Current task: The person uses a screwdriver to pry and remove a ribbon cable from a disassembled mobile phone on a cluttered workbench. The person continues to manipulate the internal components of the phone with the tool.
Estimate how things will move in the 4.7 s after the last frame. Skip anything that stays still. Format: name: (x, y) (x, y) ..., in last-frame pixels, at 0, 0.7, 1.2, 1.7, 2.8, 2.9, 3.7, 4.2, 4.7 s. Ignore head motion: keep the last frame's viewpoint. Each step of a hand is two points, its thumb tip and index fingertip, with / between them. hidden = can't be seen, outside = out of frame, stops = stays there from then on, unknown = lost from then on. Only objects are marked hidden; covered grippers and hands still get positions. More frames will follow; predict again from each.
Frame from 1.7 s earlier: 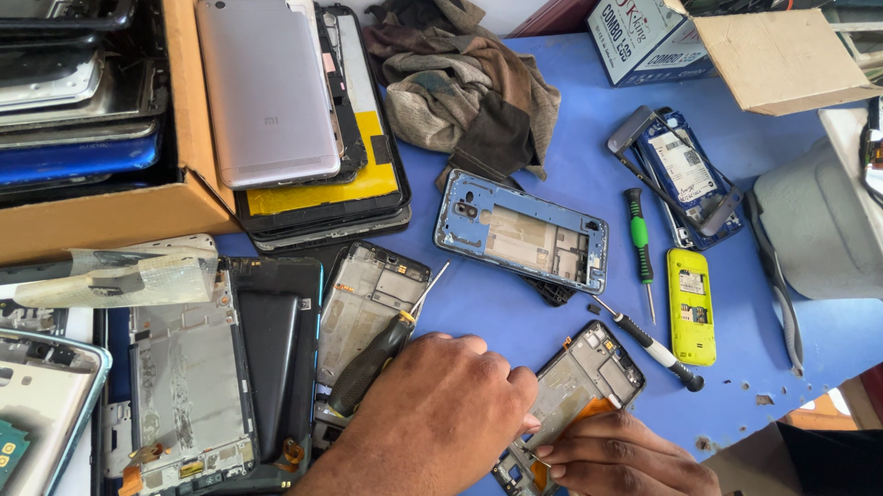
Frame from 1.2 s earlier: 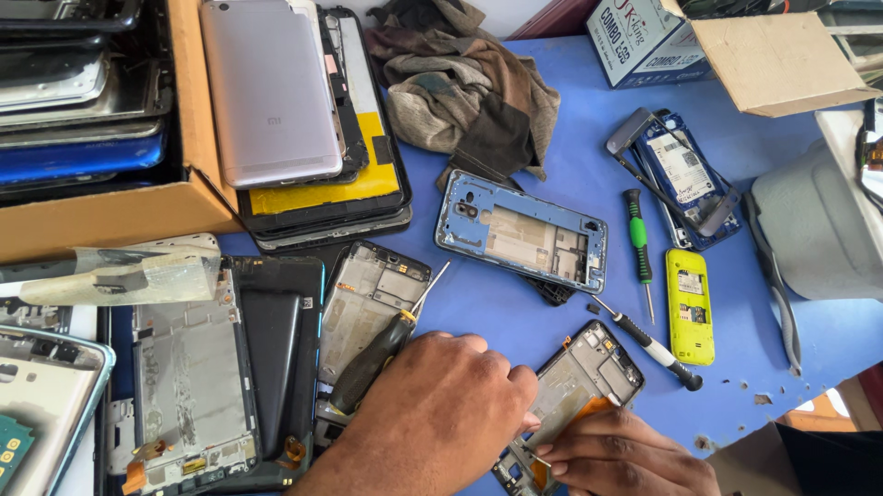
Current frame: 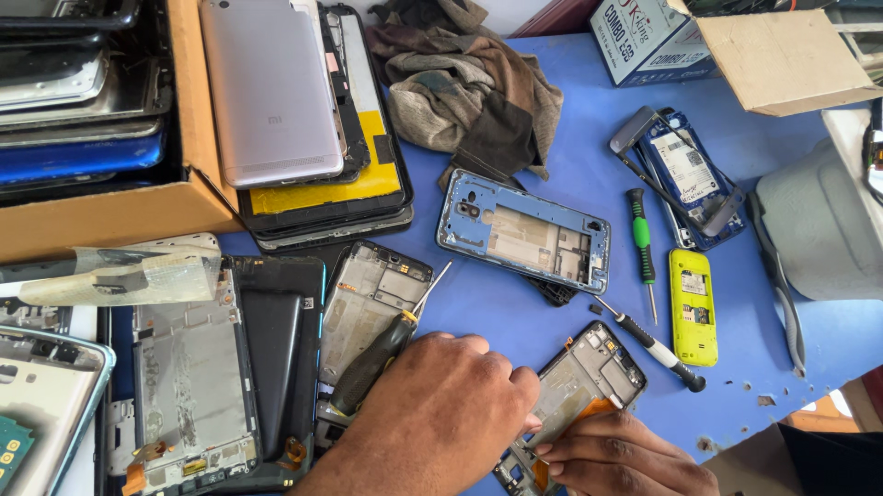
red and black screwdriver: (542, 462) (536, 464) (538, 461) (540, 461) (539, 459) (539, 460) (550, 465) (615, 480) (619, 481)
left hand: (534, 426)/(496, 402) (535, 431)/(499, 403) (535, 426)/(501, 402) (536, 428)/(499, 403) (526, 414)/(496, 400) (524, 417)/(495, 403) (529, 417)/(501, 402) (500, 411)/(496, 402) (496, 408)/(494, 402)
right hand: (557, 479)/(568, 465) (554, 491)/(563, 474) (549, 485)/(564, 473) (558, 488)/(569, 471) (546, 477)/(567, 470) (545, 481)/(566, 474) (562, 475)/(586, 469) (556, 463)/(577, 462) (555, 469)/(576, 467)

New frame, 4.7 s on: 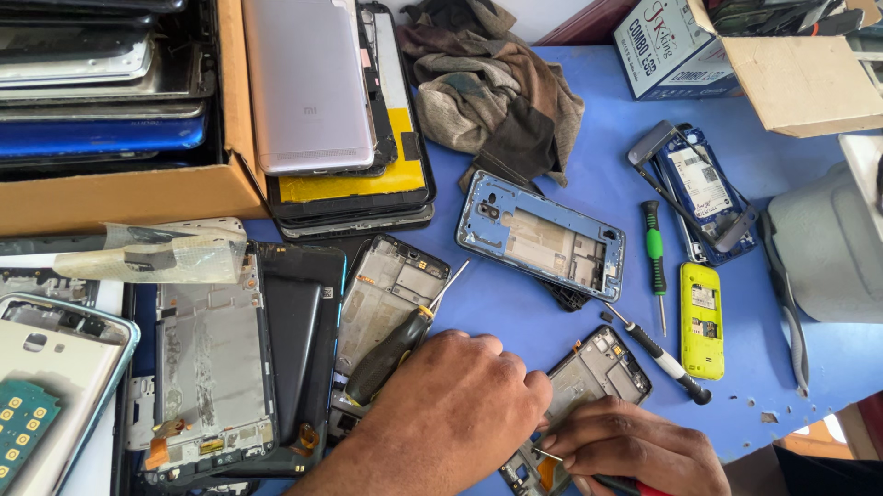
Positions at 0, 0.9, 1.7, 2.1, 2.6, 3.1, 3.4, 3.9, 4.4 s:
red and black screwdriver: (628, 485) (629, 486) (635, 481) (623, 483) (628, 486) (634, 486) (627, 486) (616, 486) (608, 484)

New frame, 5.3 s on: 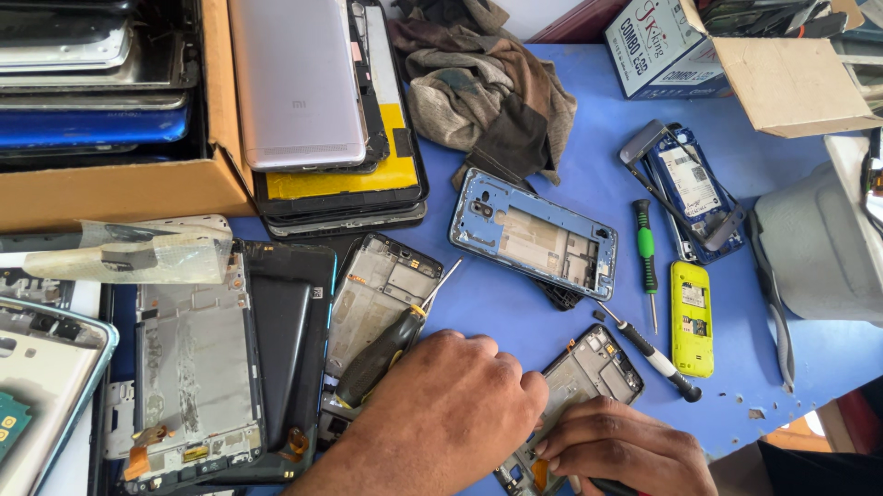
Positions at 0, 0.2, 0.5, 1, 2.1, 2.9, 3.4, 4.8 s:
red and black screwdriver: (618, 488) (638, 487) (626, 487) (624, 490) (632, 491) (631, 491) (628, 491) (636, 495)

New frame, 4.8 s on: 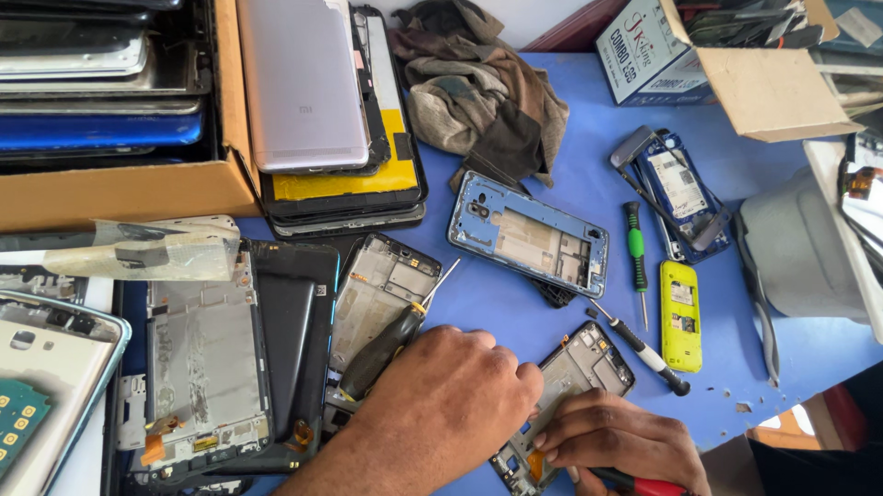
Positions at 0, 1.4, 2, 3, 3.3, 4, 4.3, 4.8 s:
red and black screwdriver: (629, 484) (640, 487) (639, 490) (637, 494) (638, 494) outside (640, 493) (593, 480)
left hand: (501, 396)/(495, 396) (519, 405)/(503, 400) (519, 402)/(502, 398) (509, 400)/(501, 397) (506, 399)/(502, 396) (505, 399)/(501, 394) (509, 399)/(503, 396) (501, 398)/(498, 390)

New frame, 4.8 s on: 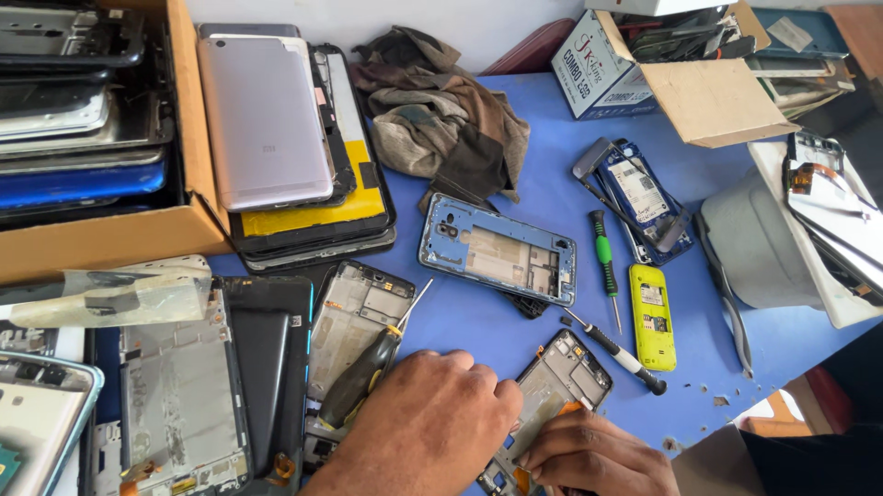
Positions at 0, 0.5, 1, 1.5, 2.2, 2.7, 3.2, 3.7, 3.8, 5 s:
red and black screwdriver: (577, 492) (591, 491) (585, 495) (599, 495) outside (589, 495) outside (601, 495) (591, 495) (585, 492)

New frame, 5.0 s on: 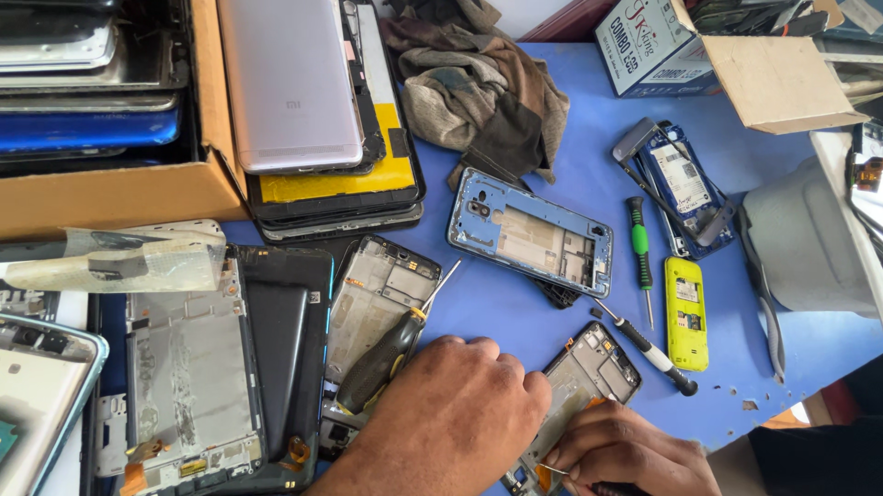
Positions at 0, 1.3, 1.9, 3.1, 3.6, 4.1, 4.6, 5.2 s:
red and black screwdriver: (613, 490) (614, 493) (610, 488) (612, 490) (636, 490) (623, 493) outside outside
right hand: (561, 479)/(592, 477) (557, 458)/(593, 474) (556, 461)/(590, 470) (553, 459)/(587, 468) (557, 456)/(590, 465) (553, 453)/(590, 468) stops

